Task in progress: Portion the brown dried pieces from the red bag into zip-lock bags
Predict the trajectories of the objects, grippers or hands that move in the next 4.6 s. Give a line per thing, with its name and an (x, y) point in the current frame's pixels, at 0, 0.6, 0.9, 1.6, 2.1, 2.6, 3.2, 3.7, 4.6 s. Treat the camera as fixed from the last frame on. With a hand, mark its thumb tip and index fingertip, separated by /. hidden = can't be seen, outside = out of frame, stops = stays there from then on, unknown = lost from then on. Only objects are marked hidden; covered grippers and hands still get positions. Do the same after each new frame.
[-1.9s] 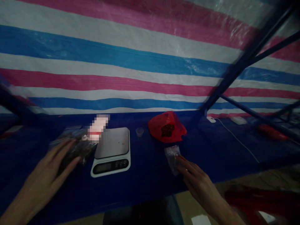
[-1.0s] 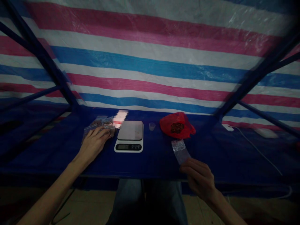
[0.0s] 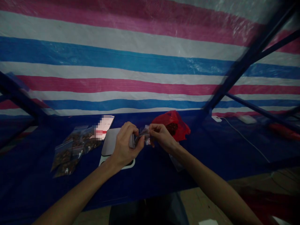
small clear zip-lock bag: (142, 136) (152, 137) (150, 145) (148, 142) (148, 138) (181, 120) (176, 126) (183, 126) (172, 154)
left hand: (140, 132)/(138, 135) (158, 137)/(154, 141) (152, 142)/(153, 147) (143, 140)/(141, 144) (144, 137)/(141, 144) (135, 130)/(134, 129) (143, 138)/(141, 129) (169, 131)/(168, 123) (116, 128)/(113, 134)
right hand: (148, 129)/(150, 134) (153, 132)/(155, 136) (150, 138)/(151, 139) (150, 140)/(156, 140) (154, 135)/(152, 131) (185, 124)/(184, 118) (180, 128)/(176, 124) (186, 122)/(185, 121) (179, 169)/(169, 160)

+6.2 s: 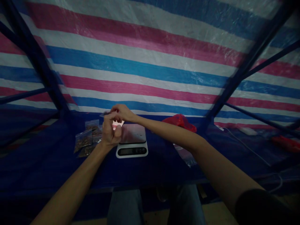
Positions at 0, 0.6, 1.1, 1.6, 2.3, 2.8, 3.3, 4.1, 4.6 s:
small clear zip-lock bag: (111, 115) (137, 115) (156, 121) (158, 134) (159, 132) (157, 130) (159, 123) (186, 112) (187, 123)
left hand: (119, 126)/(118, 121) (130, 114)/(128, 115) (159, 116)/(152, 121) (164, 129)/(152, 133) (161, 128)/(157, 131) (156, 127)/(155, 131) (155, 122)/(153, 125) (153, 118)/(153, 123) (158, 124)/(159, 128)
right hand: (109, 114)/(110, 115) (143, 112)/(143, 112) (162, 118)/(160, 122) (158, 126)/(158, 127) (159, 125)/(159, 127) (158, 125)/(160, 129) (164, 119)/(164, 117) (186, 112)/(186, 111) (188, 124)/(187, 121)

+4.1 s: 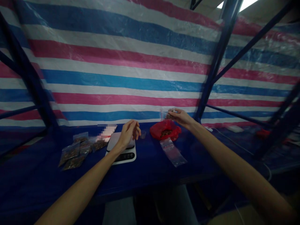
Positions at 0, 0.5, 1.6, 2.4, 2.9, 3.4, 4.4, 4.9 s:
small clear zip-lock bag: (167, 114) (170, 124) (173, 123) (169, 151) (166, 159) stops
small clear zip-lock bag: hidden hidden hidden (80, 152) (87, 131) (138, 128) (145, 135) (143, 135)
left hand: (137, 121)/(139, 127) (143, 127)/(144, 131) (123, 117)/(125, 122) (85, 156)/(83, 146) (87, 119)/(92, 114) (133, 118)/(132, 116) (145, 132)/(143, 138) (145, 132)/(142, 138)
right hand: (168, 114)/(168, 113) (171, 125)/(171, 123) (175, 119)/(170, 119) (174, 163)/(164, 153) (161, 141)/(155, 135) (141, 130)/(142, 130) (142, 129)/(144, 134) (142, 132)/(144, 135)

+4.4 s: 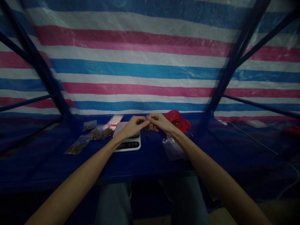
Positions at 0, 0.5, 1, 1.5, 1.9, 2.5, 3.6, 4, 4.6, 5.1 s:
small clear zip-lock bag: (150, 125) (148, 125) (148, 119) (153, 111) (184, 116) (179, 118) (180, 117) (180, 117) (192, 110) (174, 143)
left hand: (150, 121)/(148, 128) (150, 121)/(147, 128) (143, 118)/(141, 123) (139, 111)/(138, 119) (145, 116)/(144, 121) (144, 116)/(144, 122) (171, 120)/(170, 112) (166, 113)/(166, 111) (153, 110)/(153, 109) (129, 117)/(132, 117)
right hand: (147, 118)/(149, 124) (148, 121)/(149, 125) (151, 112)/(150, 112) (155, 109)/(155, 111) (185, 115)/(184, 114) (181, 119)/(179, 118) (186, 115)/(180, 116) (186, 112)/(179, 113) (201, 114)/(191, 105) (173, 162)/(167, 145)

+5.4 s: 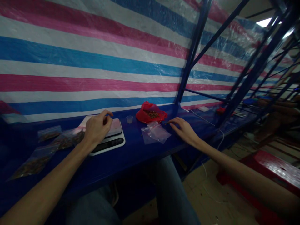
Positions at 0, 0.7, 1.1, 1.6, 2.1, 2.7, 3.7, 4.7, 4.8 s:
small clear zip-lock bag: (79, 138) (79, 138) (79, 138) (79, 138) (79, 138) (79, 138) (79, 138) (129, 118) (129, 119)
right hand: (168, 124)/(166, 123) (166, 124)/(167, 125) (165, 107)/(166, 107) (167, 112)/(162, 107) (165, 99)/(161, 99) (164, 102)/(164, 103) (143, 106)/(139, 108) (131, 114)/(132, 117) (130, 114)/(132, 119)

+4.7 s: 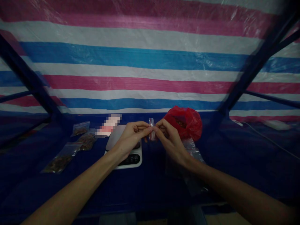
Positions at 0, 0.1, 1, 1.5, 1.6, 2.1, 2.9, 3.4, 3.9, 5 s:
small clear zip-lock bag: (151, 130) (151, 132) (154, 140) (154, 139) (152, 137) (155, 133) (152, 127) (172, 105) (190, 118) (181, 111)
left hand: (156, 129)/(155, 132) (157, 131)/(154, 134) (160, 139)/(155, 140) (153, 138)/(154, 144) (151, 137)/(151, 141) (151, 136)/(151, 139) (144, 124)/(143, 127) (140, 122)/(142, 129) (141, 125)/(143, 128) (145, 128)/(146, 134)
right hand: (154, 129)/(155, 133) (153, 129)/(155, 136) (152, 133)/(154, 136) (153, 136)/(155, 139) (156, 136)/(159, 139) (162, 133)/(165, 133) (158, 125)/(154, 126) (176, 106)/(174, 105) (193, 110)/(190, 108) (182, 108)/(181, 110)

